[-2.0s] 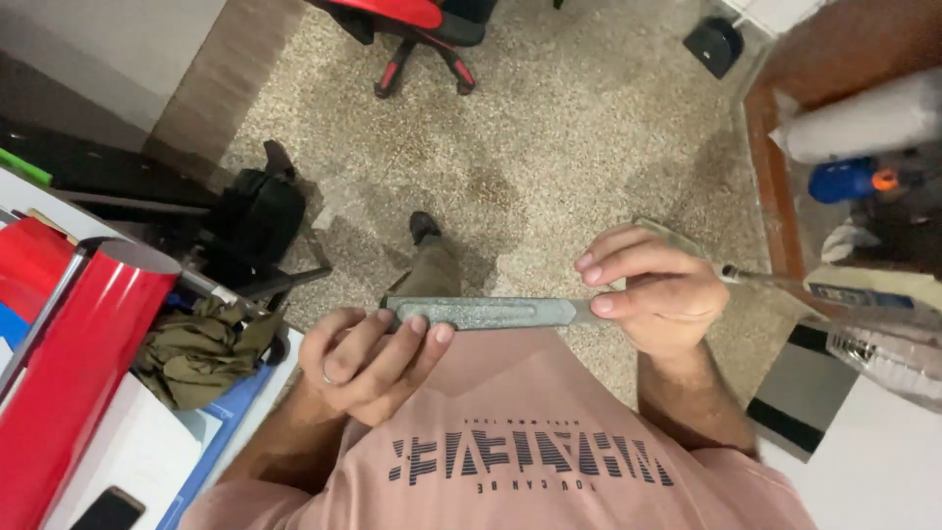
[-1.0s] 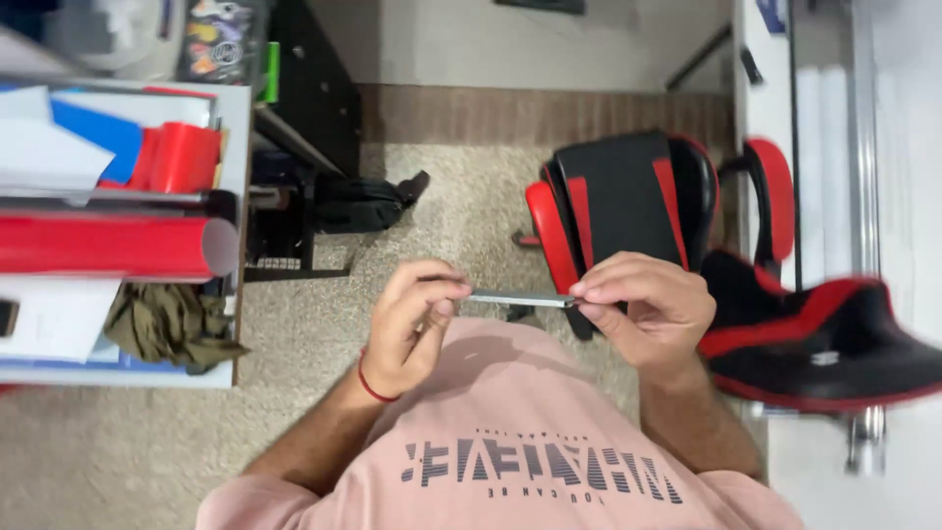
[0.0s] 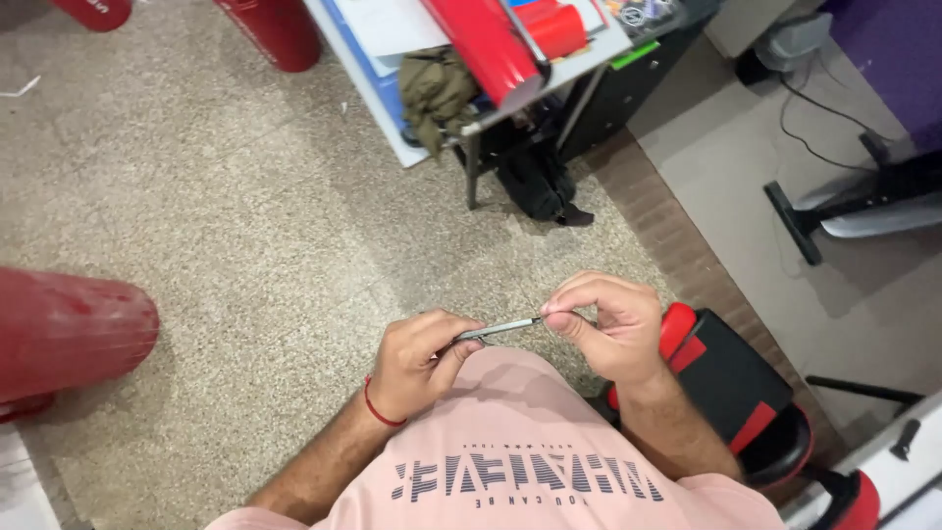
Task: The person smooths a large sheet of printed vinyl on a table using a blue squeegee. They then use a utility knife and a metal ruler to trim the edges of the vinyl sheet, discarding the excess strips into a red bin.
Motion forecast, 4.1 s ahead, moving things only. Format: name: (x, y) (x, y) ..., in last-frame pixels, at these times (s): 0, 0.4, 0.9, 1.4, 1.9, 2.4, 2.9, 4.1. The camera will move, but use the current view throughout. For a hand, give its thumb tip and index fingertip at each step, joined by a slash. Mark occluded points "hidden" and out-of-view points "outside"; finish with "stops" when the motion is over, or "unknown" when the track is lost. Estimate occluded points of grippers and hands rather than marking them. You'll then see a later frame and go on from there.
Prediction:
gray utility knife: (496, 330) (275, 300) (163, 191) (0, 2) outside outside outside outside
left hand: (480, 335)/(484, 328) (266, 313)/(272, 306) (169, 217)/(183, 209) (11, 113)/(16, 111) outside outside outside outside
right hand: (541, 313)/(552, 313) (412, 262)/(413, 271) (122, 172)/(132, 196) outside/(9, 30) outside outside outside outside

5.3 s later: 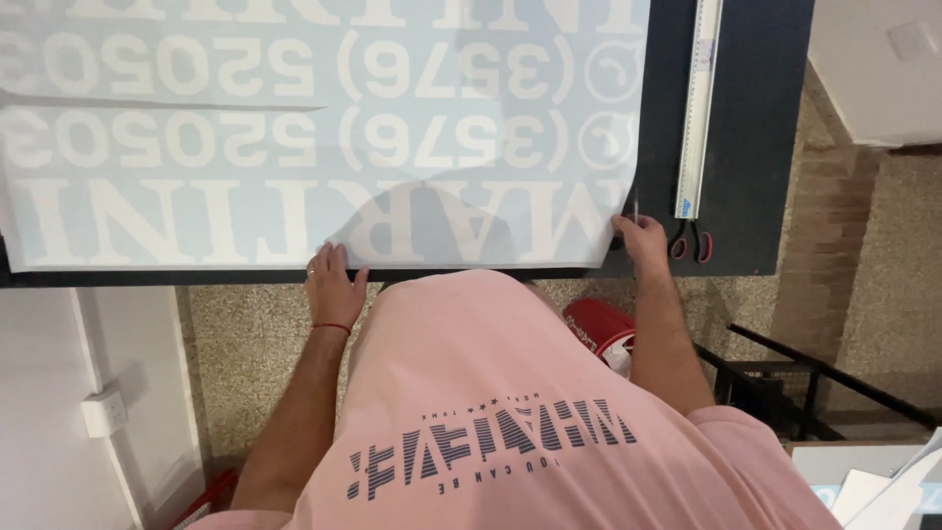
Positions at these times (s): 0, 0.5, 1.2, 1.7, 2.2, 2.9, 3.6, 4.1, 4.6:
gray utility knife: (636, 215) (679, 141) (636, 203) (655, 189) (690, 127) (699, 124) (645, 173) (637, 172) (637, 171)
large lettered vinyl sheet: (324, 118) (346, 120) (344, 138) (371, 131) (377, 95) (369, 112) (325, 141) (300, 143) (295, 133)
left hand: (366, 270)/(339, 244) (362, 268)/(336, 246) (265, 265)/(281, 242) (295, 265)/(303, 247) (305, 243)/(301, 226) (312, 255)/(303, 234) (313, 266)/(316, 242) stops
right hand: (619, 215)/(627, 219) (642, 154)/(653, 149) (608, 189)/(612, 177) (622, 189)/(628, 180) (653, 139)/(659, 121) (657, 134)/(666, 117) (624, 182)/(637, 188) (620, 184)/(637, 172) (620, 184)/(636, 172)

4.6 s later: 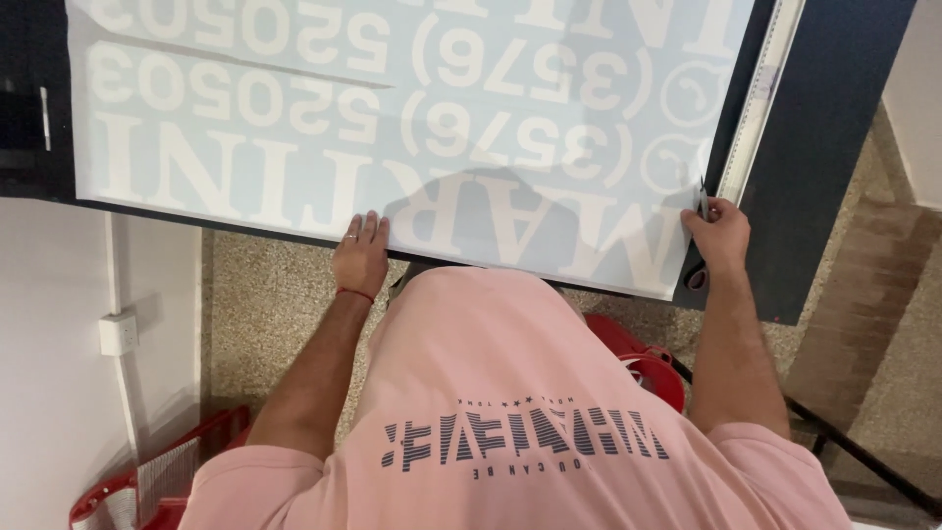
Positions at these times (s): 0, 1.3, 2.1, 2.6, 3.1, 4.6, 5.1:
gray utility knife: (704, 203) (700, 152) outside outside outside outside (384, 342)
large lettered vinyl sheet: (400, 118) (424, 101) (379, 101) stops
shorter white metal ruler: (764, 88) (691, 51) outside hidden hidden hidden hidden
long gray metal ruler: hidden hidden outside outside hidden outside (113, 305)
left hand: (381, 239)/(386, 218) (380, 268)/(350, 240) (64, 381)/(40, 370) outside outside unknown
right hand: (686, 213)/(702, 204) (671, 160)/(710, 152) outside outside outside outside (373, 341)/(378, 333)

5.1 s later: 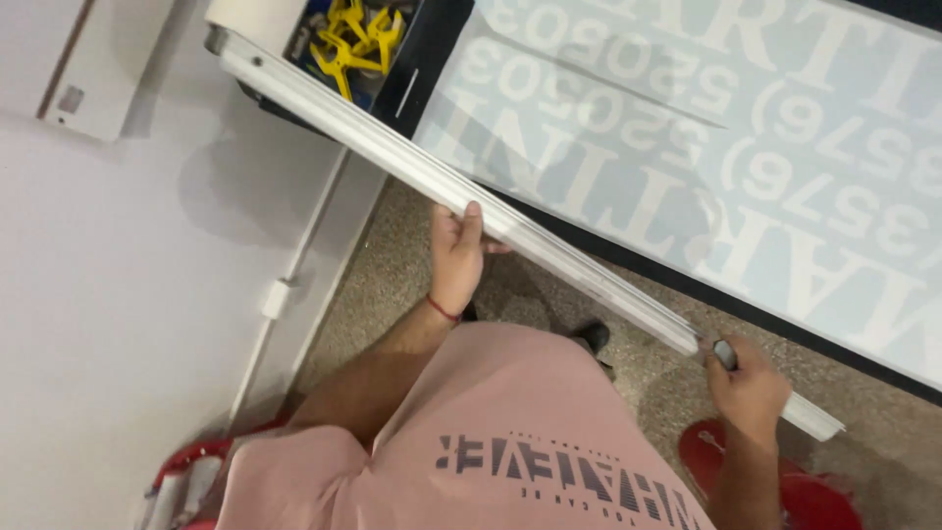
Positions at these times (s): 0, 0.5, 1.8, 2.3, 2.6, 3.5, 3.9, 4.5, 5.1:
gray utility knife: (724, 353) (819, 272) (793, 243) (787, 237) (786, 235) (790, 237) (853, 251) outside outside
long gray metal ruler: (523, 238) (701, 223) (667, 170) (660, 171) (661, 172) (648, 183) (675, 173) (708, 191) (708, 191)
left hand: (477, 209)/(471, 209) (590, 165)/(579, 184) (481, 95)/(453, 89) (479, 98)/(452, 90) (481, 97)/(454, 86) (450, 146)/(424, 130) (684, 274)/(669, 226) (879, 403)/(899, 340) (859, 409)/(889, 367)
right hand: (711, 350)/(713, 344) (802, 270)/(813, 264) (799, 240)/(781, 227) (795, 240)/(779, 222) (795, 241)/(781, 222) (784, 236)/(788, 228) (834, 248)/(844, 236) outside outside

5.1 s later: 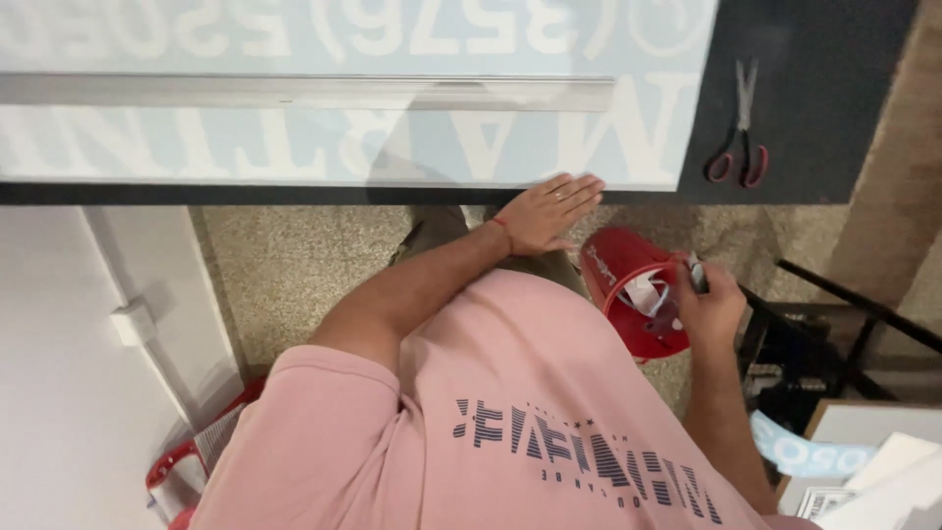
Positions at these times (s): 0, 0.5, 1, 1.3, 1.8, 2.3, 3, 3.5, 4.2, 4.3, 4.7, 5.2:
gray utility knife: (696, 274) (516, 80) (521, 142) (500, 179) (512, 194) (509, 192) (578, 198) (610, 208) (608, 202) (607, 199) (603, 195) (611, 197)
long gray metal ruler: (302, 93) (319, 91) (260, 167) (229, 186) (240, 188) (241, 188) (265, 185) (300, 188) (293, 192) stops
left hand: (580, 251)/(600, 194) (186, 176)/(136, 172) (162, 156)/(170, 136) (61, 158)/(10, 153) (86, 179)/(7, 181) (88, 179)/(13, 178) (96, 179)/(21, 178) (94, 177)/outside (93, 179)/(22, 166) (91, 180)/(22, 167) (89, 181)/(27, 167) (97, 180)/outside
right hand: (678, 264)/(691, 264) (507, 85)/(511, 60) (505, 149)/(515, 140) (490, 183)/(491, 168) (510, 190)/(502, 180) (506, 190)/(498, 174) (562, 193)/(570, 191) (582, 192)/(594, 191) (578, 190)/(593, 188) (575, 189)/(589, 188) (571, 189)/(582, 185) (579, 189)/(591, 187)

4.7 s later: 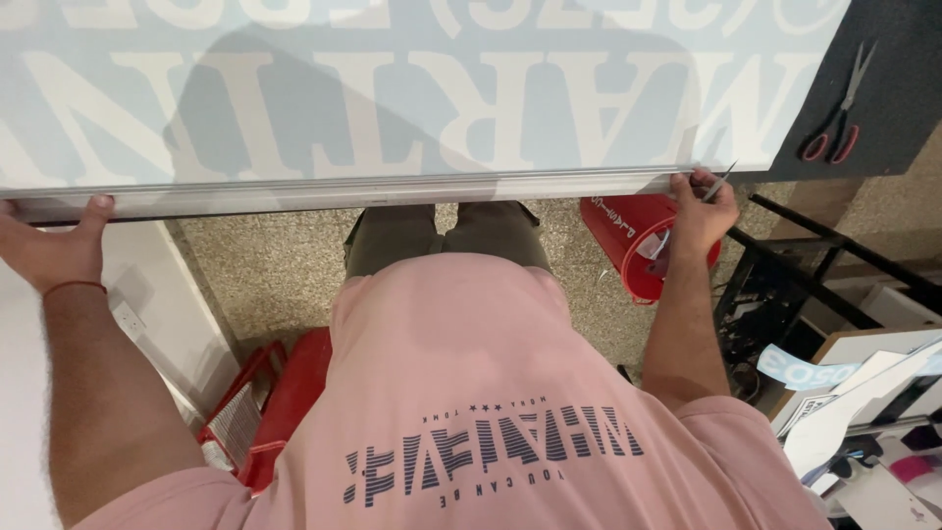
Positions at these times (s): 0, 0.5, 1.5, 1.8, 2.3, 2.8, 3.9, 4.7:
gray utility knife: (717, 185) (718, 185) (36, 177) (6, 170) (5, 171) (153, 176) (331, 173) (471, 158)
long gray metal ruler: (371, 191) (367, 189) (222, 202) (219, 208) (229, 202) (252, 202) (316, 195) (464, 178)
left hand: (106, 191)/(24, 184) (106, 185)/outside (209, 203)/(81, 196) (207, 203)/(83, 193) (208, 201)/(87, 188) (213, 197)/(83, 189) (411, 203)/(349, 192) (491, 176)/(387, 175)
right hand: (679, 177)/(692, 174) (680, 174)/(695, 172) (61, 182)/(15, 165) (22, 178)/outside (41, 178)/(5, 160) (183, 184)/(160, 164) (359, 183)/(337, 157) (499, 164)/(481, 150)

